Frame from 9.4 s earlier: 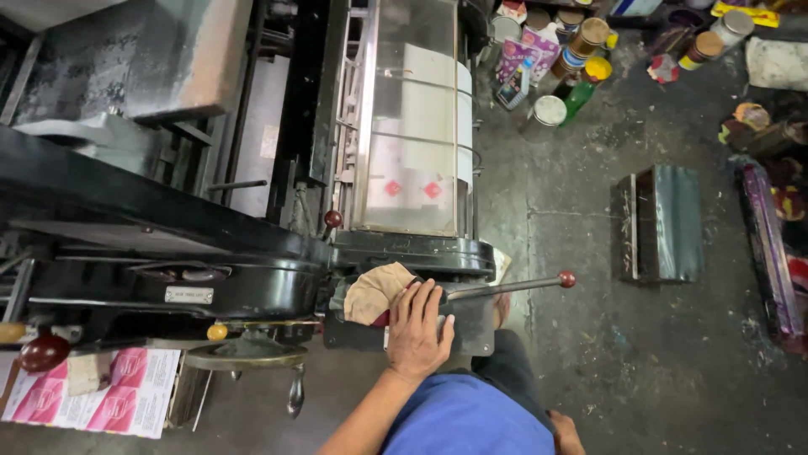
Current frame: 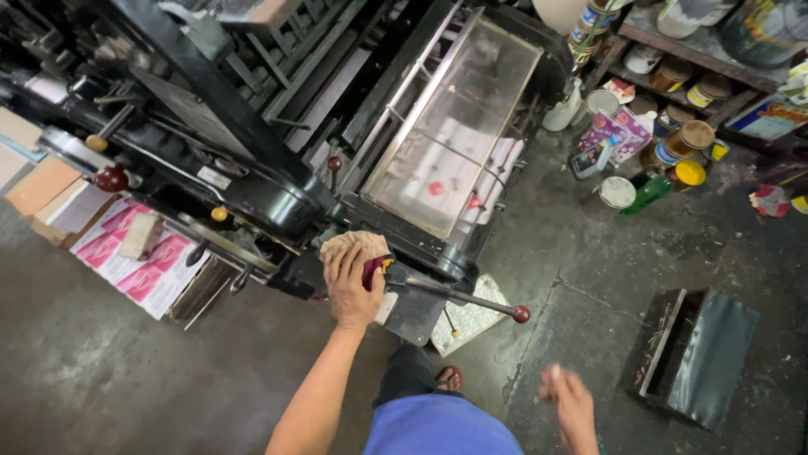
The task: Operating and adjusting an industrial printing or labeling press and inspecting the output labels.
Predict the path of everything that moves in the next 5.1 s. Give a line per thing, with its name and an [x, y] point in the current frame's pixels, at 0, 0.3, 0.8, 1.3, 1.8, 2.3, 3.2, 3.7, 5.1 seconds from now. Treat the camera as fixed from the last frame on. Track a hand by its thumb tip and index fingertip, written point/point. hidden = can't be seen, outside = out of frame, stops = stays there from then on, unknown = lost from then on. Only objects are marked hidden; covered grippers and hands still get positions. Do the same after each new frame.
right hand: [556, 357]/[546, 356] [533, 298]/[512, 296] [524, 298]/[509, 299] stops

